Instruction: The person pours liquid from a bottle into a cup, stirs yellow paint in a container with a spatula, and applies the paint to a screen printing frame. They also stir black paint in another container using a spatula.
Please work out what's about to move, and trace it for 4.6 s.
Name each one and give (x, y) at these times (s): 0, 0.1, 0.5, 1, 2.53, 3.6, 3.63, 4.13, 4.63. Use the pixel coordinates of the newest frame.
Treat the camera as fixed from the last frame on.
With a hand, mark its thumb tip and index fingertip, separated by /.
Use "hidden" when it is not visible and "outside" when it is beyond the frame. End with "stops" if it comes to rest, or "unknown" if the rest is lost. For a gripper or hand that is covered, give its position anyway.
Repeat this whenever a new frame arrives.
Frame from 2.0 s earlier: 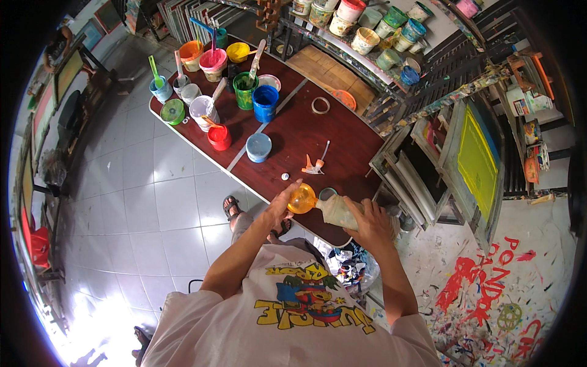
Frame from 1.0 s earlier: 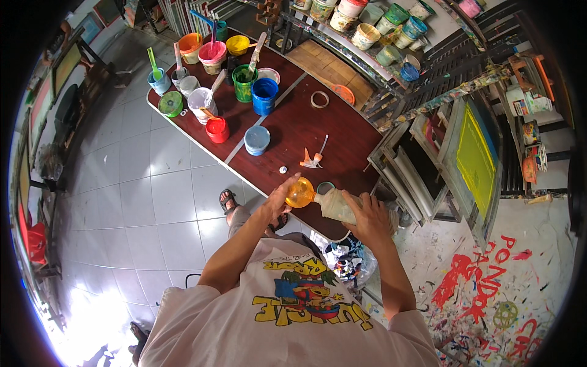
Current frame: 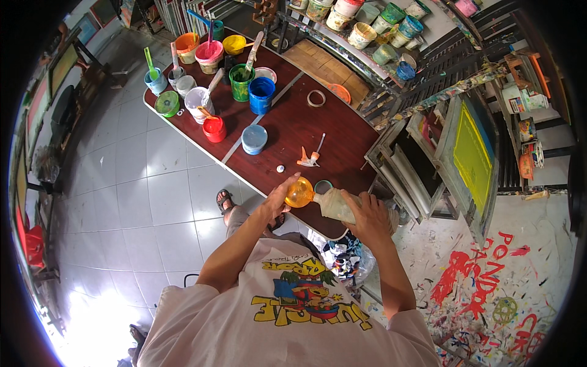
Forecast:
large cloudy plastic bottle: (350, 208) (351, 208) (351, 207) (349, 207) (353, 207) (358, 205) (358, 205) (359, 202) (361, 197)
left hand: (296, 175)/(303, 177) (296, 175)/(304, 179) (296, 173)/(305, 186) (295, 173)/(303, 187) (298, 174)/(306, 188) (299, 174)/(308, 190) (299, 174)/(308, 190) (300, 175)/(308, 180) (300, 173)/(310, 185)
right hand: (347, 222)/(345, 191) (347, 223)/(345, 191) (347, 222)/(346, 190) (347, 221)/(344, 189) (350, 221)/(345, 189) (354, 216)/(344, 186) (355, 214)/(344, 186) (355, 201)/(342, 184) (353, 195)/(339, 180)

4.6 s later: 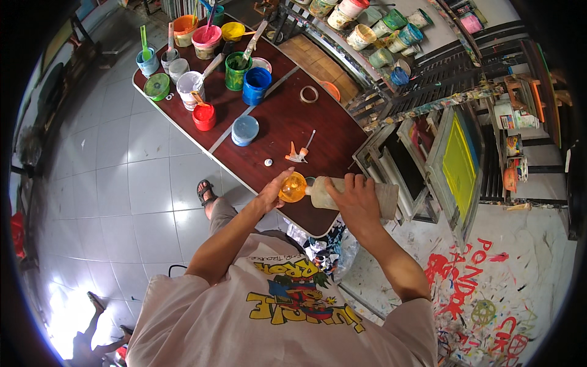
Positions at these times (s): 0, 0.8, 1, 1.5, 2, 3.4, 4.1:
orange translucent spray bottle body: (292, 186) (294, 187) (294, 186) (294, 187) (288, 188) (238, 188) (215, 193)
large cloudy plastic bottle: (352, 196) (355, 194) (355, 194) (355, 194) (334, 205) (330, 207) (330, 207)
left hand: (290, 167)/(298, 181) (291, 166)/(300, 183) (292, 167)/(300, 183) (292, 169)/(300, 179) (284, 169)/(295, 180) (224, 166)/(243, 187) (202, 172)/(224, 184)
right hand: (345, 194)/(331, 178) (343, 191)/(330, 176) (344, 192)/(331, 177) (345, 192)/(331, 176) (328, 221)/(341, 188) (290, 189)/(305, 177) (308, 155)/(319, 147)

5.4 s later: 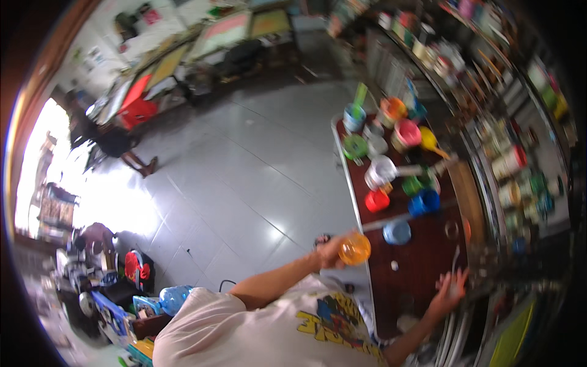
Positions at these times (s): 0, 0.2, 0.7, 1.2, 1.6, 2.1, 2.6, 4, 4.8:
orange translucent spray bottle body: (354, 249) (352, 244) (356, 244) (357, 243) (360, 240) (365, 239) (368, 240) (362, 245) (368, 238)
orange and white spray trigger head with tube: (451, 286) (454, 270) (391, 262) (395, 249) (373, 251) (372, 241) (377, 242) (375, 250) (384, 240)
left hand: (352, 226)/(360, 248) (349, 223)/(362, 242) (354, 221)/(365, 240) (357, 222)/(368, 240) (359, 221)/(370, 238) (367, 219)/(371, 239) (368, 218)/(375, 236) (365, 225)/(371, 244) (365, 221)/(375, 228)
right hand: (448, 275)/(462, 267) (437, 273)/(448, 259) (389, 269)/(395, 255) (393, 257)/(400, 247) (383, 253)/(384, 246) (373, 248)/(379, 239) (376, 249)/(379, 233) (369, 256)/(380, 245) (374, 248)/(380, 238)

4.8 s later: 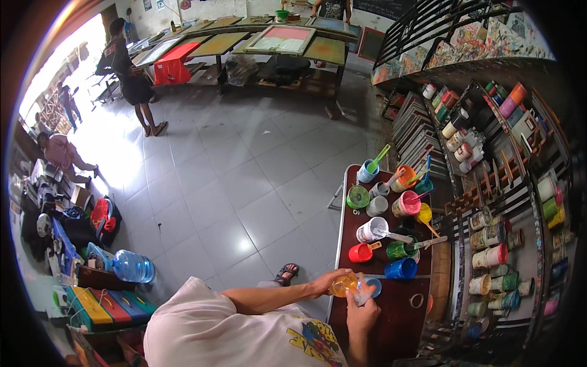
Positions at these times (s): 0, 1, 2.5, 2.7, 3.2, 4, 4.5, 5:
orange translucent spray bottle body: (345, 284) (350, 279) (361, 304) (360, 306) (356, 308) (361, 307) (353, 310) (364, 304)
orange and white spray trigger head with tube: (363, 292) (366, 289) (384, 321) (381, 323) (376, 324) (382, 322) (373, 321) (392, 313)
left hand: (349, 270)/(354, 278) (348, 264)/(357, 270) (361, 291)/(367, 296) (359, 293)/(365, 299) (355, 295)/(362, 300) (359, 290)/(366, 300) (359, 296)/(362, 302) (365, 286)/(368, 294)
right hand: (350, 295)/(358, 289) (350, 288)/(363, 294) (364, 313)/(375, 319) (360, 316)/(370, 325) (354, 319)/(363, 324) (360, 321)/(370, 320) (354, 318)/(364, 320) (368, 310)/(379, 308)

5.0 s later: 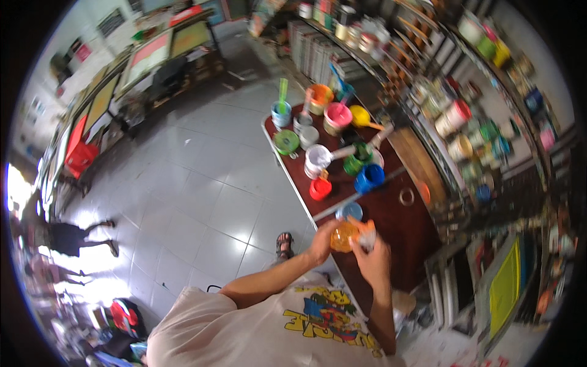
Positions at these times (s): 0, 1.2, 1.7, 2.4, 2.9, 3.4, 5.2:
orange translucent spray bottle body: (344, 237) (349, 239) (350, 266) (363, 253) stops
orange and white spray trigger head with tube: (365, 235) (371, 235) (371, 263) (374, 256) stops
screen printing frame with yellow and blue mesh: (504, 286) (504, 286) (504, 286) (504, 286) (504, 286) (504, 286) (467, 329)
left hand: (337, 218)/(347, 222) (346, 220)/(357, 227) (344, 238)/(347, 253) (255, 238)/(255, 245) (269, 241)/(266, 246) (270, 269)/(258, 272) (449, 317)/(432, 307)
right hand: (351, 241)/(361, 232) (365, 241)/(367, 238) (349, 259)/(357, 253) (352, 245)/(367, 246) (340, 283)/(363, 276) (346, 305)/(351, 304) outside

